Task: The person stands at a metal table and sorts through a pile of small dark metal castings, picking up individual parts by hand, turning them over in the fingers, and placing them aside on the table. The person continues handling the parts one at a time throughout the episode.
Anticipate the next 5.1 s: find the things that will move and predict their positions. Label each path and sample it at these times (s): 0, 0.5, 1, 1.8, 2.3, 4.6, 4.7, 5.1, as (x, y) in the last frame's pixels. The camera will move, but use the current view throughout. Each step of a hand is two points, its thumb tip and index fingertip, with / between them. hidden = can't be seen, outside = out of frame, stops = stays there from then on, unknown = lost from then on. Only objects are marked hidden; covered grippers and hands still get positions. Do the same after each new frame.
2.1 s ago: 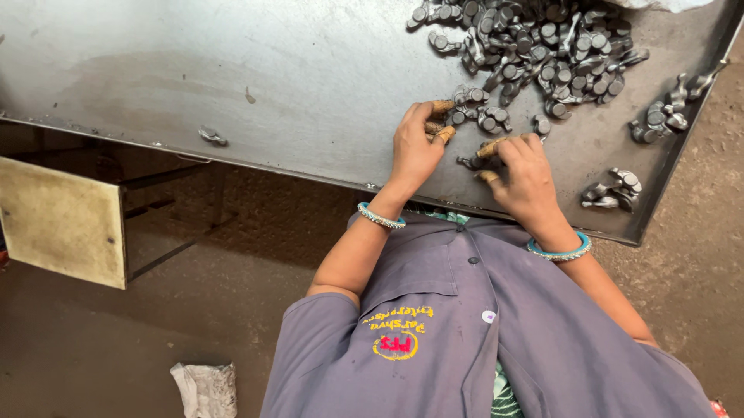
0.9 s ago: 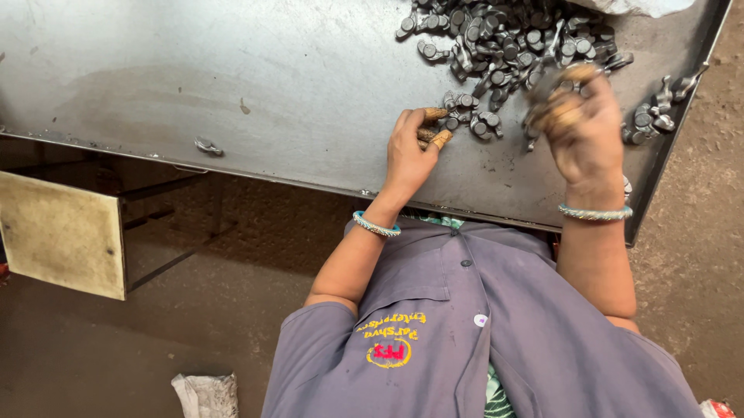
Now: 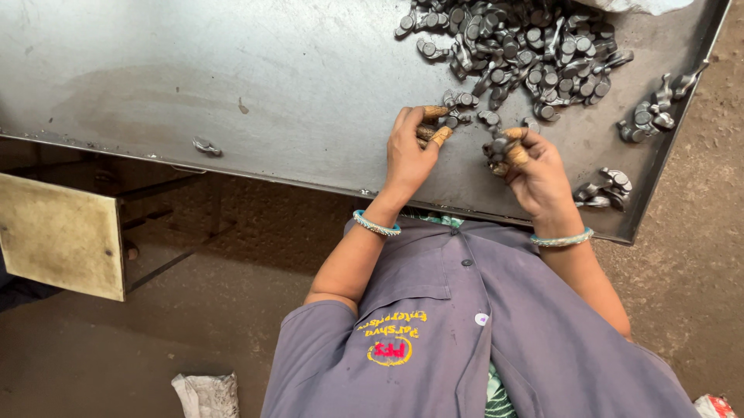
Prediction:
small dark metal casting: (491, 118) (491, 118) (484, 122) (495, 142) (538, 89) hidden hidden hidden
small dark metal casting: (450, 121) (452, 118) (457, 118) (469, 153) hidden hidden hidden hidden
left hand: (446, 132)/(438, 112) (448, 129)/(439, 109) (451, 127)/(443, 111) (474, 138)/(474, 133) (428, 116)/(476, 111) unknown
right hand: (509, 145)/(505, 135) (511, 137)/(507, 123) (488, 132)/(487, 119) (500, 140)/(497, 132) (541, 74)/(553, 58) (735, 156)/(703, 163) (725, 151)/(692, 159) (585, 108)/(558, 107)

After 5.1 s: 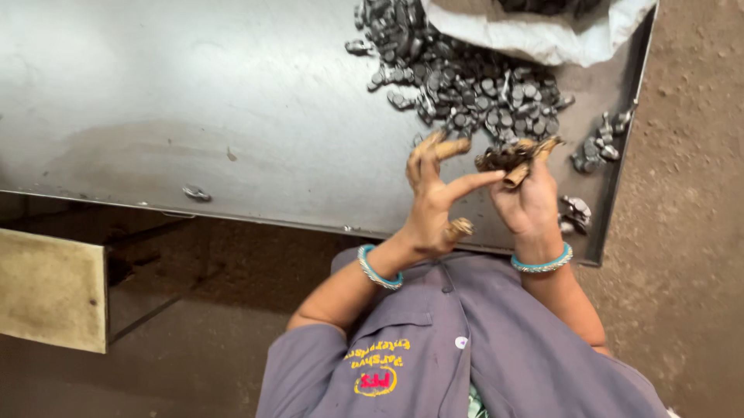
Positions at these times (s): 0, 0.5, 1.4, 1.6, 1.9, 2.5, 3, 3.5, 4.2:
pile of dark metal castings: (477, 91) (477, 91) (432, 81) (440, 101) (465, 127) (470, 121) stops
small dark metal casting: hidden hidden hidden hidden hidden (473, 192) (473, 196) (483, 189) (488, 175)
left hand: (480, 229)/(502, 169) (469, 192)/(482, 155) (390, 57)/outside (389, 92)/(399, 25) (407, 155)/(395, 85) (428, 193)/(385, 128) (422, 173)/(386, 106) (420, 172)/(388, 122) (439, 181)/(432, 158)
right hand: (546, 143)/(522, 143) (507, 132)/(482, 135) (379, 33)/(395, 2) (391, 69)/(399, 45) (414, 125)/(412, 98) (469, 206)/(460, 184) (472, 204)/(485, 191) (496, 192)/(489, 181) (499, 184)/(502, 160)

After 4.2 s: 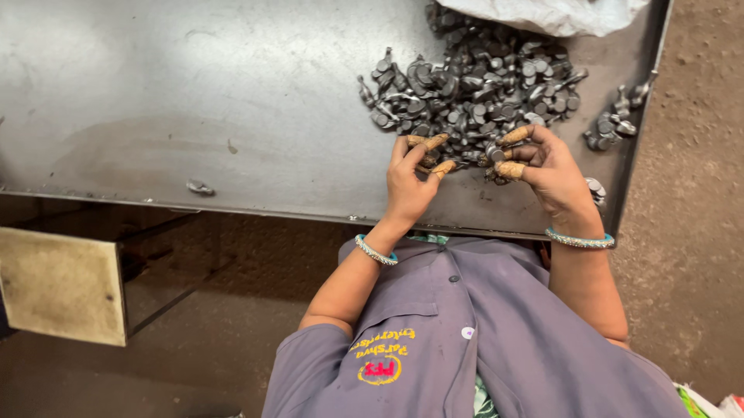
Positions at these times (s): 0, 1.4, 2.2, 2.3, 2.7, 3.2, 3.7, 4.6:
pile of dark metal castings: (474, 95) (462, 89) (448, 89) stops
small dark metal casting: hidden hidden (498, 158) (491, 167) (492, 176) (500, 166) (526, 103) hidden
left hand: (445, 165)/(438, 142) (549, 126)/(552, 112) (442, 199)/(420, 147) (438, 189)/(420, 140) (429, 163)/(419, 117) (427, 157)/(412, 113) (440, 163)/(425, 132) (466, 174)/(464, 155)
right hand: (508, 166)/(511, 140) (486, 167)/(525, 139) (482, 179)/(484, 153) (483, 183)/(490, 164) (490, 179)/(505, 167) (507, 160)/(493, 152) (508, 121)/(527, 96) (489, 166)/(490, 142)

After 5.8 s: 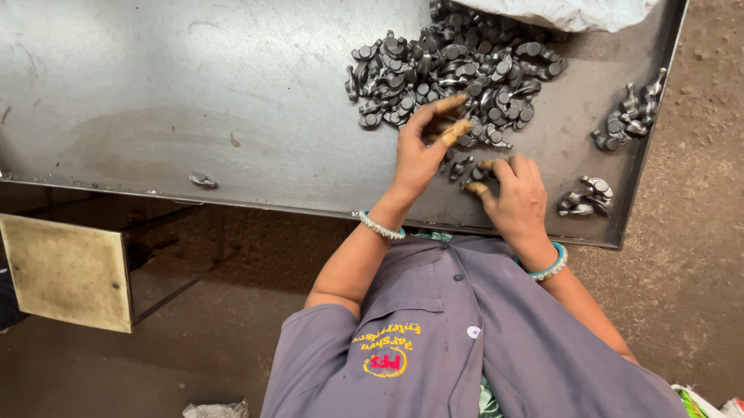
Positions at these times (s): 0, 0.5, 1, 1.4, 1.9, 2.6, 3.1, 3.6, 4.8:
small dark metal casting: (477, 174) (481, 180) (511, 163) (527, 152) hidden hidden hidden hidden hidden
small dark metal casting: (457, 168) (457, 168) (458, 171) (458, 168) (475, 163) (518, 150) hidden hidden hidden
small dark metal casting: hidden hidden hidden hidden hidden hidden (469, 156) (492, 169) hidden
left hand: (464, 127)/(461, 97) (449, 162)/(448, 138) (460, 180)/(469, 146) (454, 171)/(457, 158) (456, 152)/(460, 149) (453, 168)/(449, 156) (436, 169)/(427, 138) (442, 169)/(433, 142) (433, 165)/(432, 137)
right hand: (476, 188)/(487, 165) (480, 187)/(493, 169) (520, 154)/(506, 148) (519, 156)/(513, 139) (489, 173)/(490, 149) (499, 145)/(509, 137) (478, 162)/(470, 151) (477, 180)/(501, 156) (466, 162)/(470, 143)

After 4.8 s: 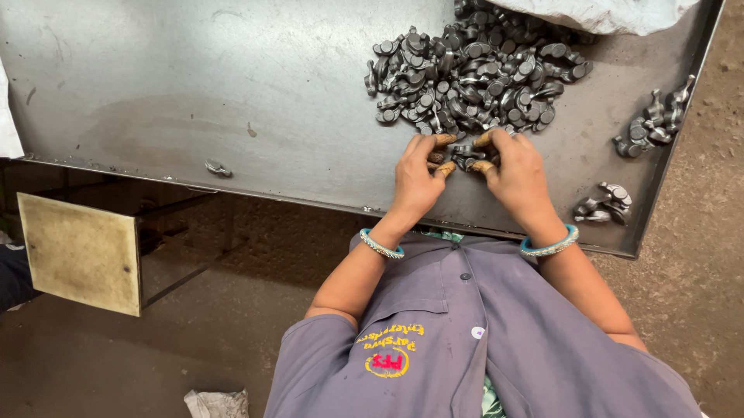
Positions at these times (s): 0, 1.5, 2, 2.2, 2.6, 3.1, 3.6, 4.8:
small dark metal casting: hidden (477, 168) (511, 173) (514, 159) hidden hidden hidden hidden
small dark metal casting: hidden hidden (495, 137) (495, 137) (495, 138) (496, 178) (508, 178) hidden
small dark metal casting: hidden hidden (432, 144) (434, 144) (436, 147) (438, 152) (471, 171) (494, 160)
left hand: (446, 165)/(447, 137) (441, 158)/(426, 120) (447, 160)/(434, 128) (445, 160)/(433, 130) (445, 163)/(435, 134) (451, 164)/(444, 142) (475, 180)/(477, 159) (471, 183)/(465, 146)
right hand: (480, 163)/(486, 144) (473, 177)/(488, 161) (517, 171)/(502, 164) (518, 160)/(521, 140) (490, 151)/(498, 131) (507, 183)/(496, 160) (516, 180)/(521, 165) (493, 161)/(501, 148)

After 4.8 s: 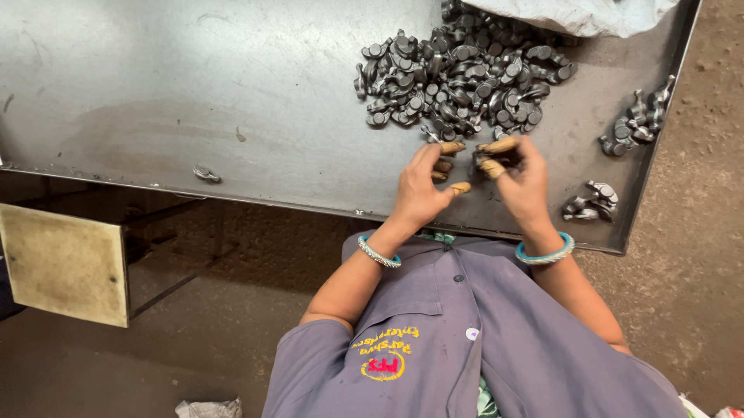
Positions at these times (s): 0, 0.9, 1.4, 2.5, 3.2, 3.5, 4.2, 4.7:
small dark metal casting: (484, 160) (507, 175) hidden hidden hidden hidden hidden hidden
small dark metal casting: hidden hidden hidden hidden (517, 145) (513, 158) (514, 122) hidden
left hand: (462, 183)/(455, 147) (484, 169)/(472, 159) (472, 153)/(471, 120) (431, 162)/(417, 122) (451, 169)/(446, 129) (450, 169)/(439, 136) (443, 168)/(435, 135) (463, 172)/(456, 137)
right hand: (483, 162)/(491, 149) (502, 173)/(508, 162) (503, 155)/(513, 142) (468, 112)/(480, 83) (512, 154)/(530, 131) (520, 170)/(531, 144) (495, 130)/(505, 109) (503, 157)/(514, 135)

